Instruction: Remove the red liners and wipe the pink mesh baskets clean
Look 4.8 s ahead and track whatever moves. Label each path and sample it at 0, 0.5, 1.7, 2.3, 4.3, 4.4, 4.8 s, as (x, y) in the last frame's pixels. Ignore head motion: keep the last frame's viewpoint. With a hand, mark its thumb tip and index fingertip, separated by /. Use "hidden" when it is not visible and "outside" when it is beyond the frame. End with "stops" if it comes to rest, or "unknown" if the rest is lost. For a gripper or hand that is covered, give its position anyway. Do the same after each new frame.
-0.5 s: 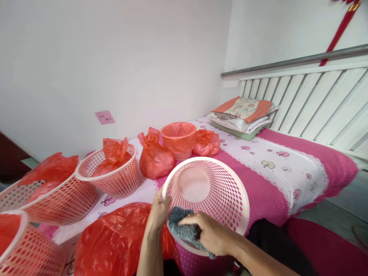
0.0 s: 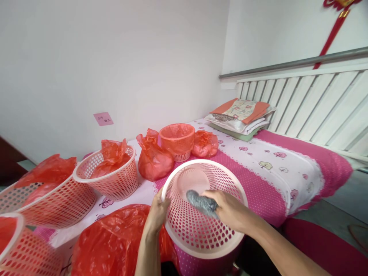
empty pink mesh basket: (205, 208) (207, 211) (204, 210) (204, 217) (207, 205) (207, 205) (207, 208)
gray speckled cleaning cloth: (202, 203) (190, 200) (203, 259) (234, 206) hidden (185, 217) (233, 260)
right hand: (218, 210)/(198, 207) (187, 201)/(183, 201) (216, 269)/outside (238, 199)/(231, 190) unknown

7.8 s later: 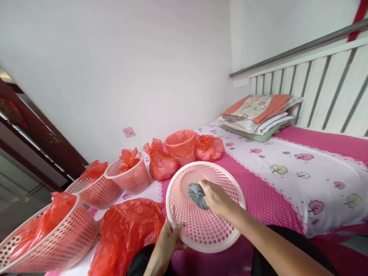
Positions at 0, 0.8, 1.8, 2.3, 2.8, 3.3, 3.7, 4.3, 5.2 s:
empty pink mesh basket: (205, 206) (215, 208) (207, 195) (220, 203) (222, 206) (214, 199) (212, 195) (216, 201) (219, 204)
gray speckled cleaning cloth: (198, 195) (194, 199) (209, 220) (209, 179) (205, 193) (202, 207) (202, 212) (212, 180) (201, 193)
left hand: (184, 220)/(176, 211) (189, 219)/(186, 214) (181, 199)/(178, 198) (195, 214)/(191, 213) (199, 221)/(194, 216) (193, 214)/(195, 219) (189, 206)/(190, 206) (195, 213)/(193, 210) (198, 216)/(192, 212)
right hand: (205, 194)/(198, 192) (189, 203)/(187, 202) (204, 211)/(203, 211) (208, 172)/(206, 172) unknown

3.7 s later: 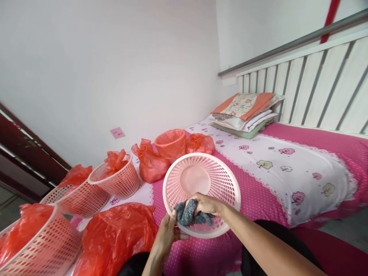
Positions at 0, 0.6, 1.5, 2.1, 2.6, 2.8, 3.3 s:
empty pink mesh basket: (202, 195) (206, 200) (210, 203) (208, 197) (206, 196) (206, 196) (214, 199)
gray speckled cleaning cloth: (191, 213) (202, 179) (192, 193) (194, 207) (193, 221) (203, 238) (208, 177)
left hand: (178, 208)/(181, 208) (185, 216)/(184, 212) (188, 218)/(183, 213) (180, 208)/(182, 208) (178, 206)/(182, 208) (179, 207)/(183, 213) (197, 222)/(198, 220)
right hand: (193, 216)/(191, 215) (202, 176)/(199, 175) (195, 205)/(191, 204) (193, 210)/(191, 210) (198, 224)/(194, 222) (200, 222)/(197, 220) (207, 174)/(206, 171)

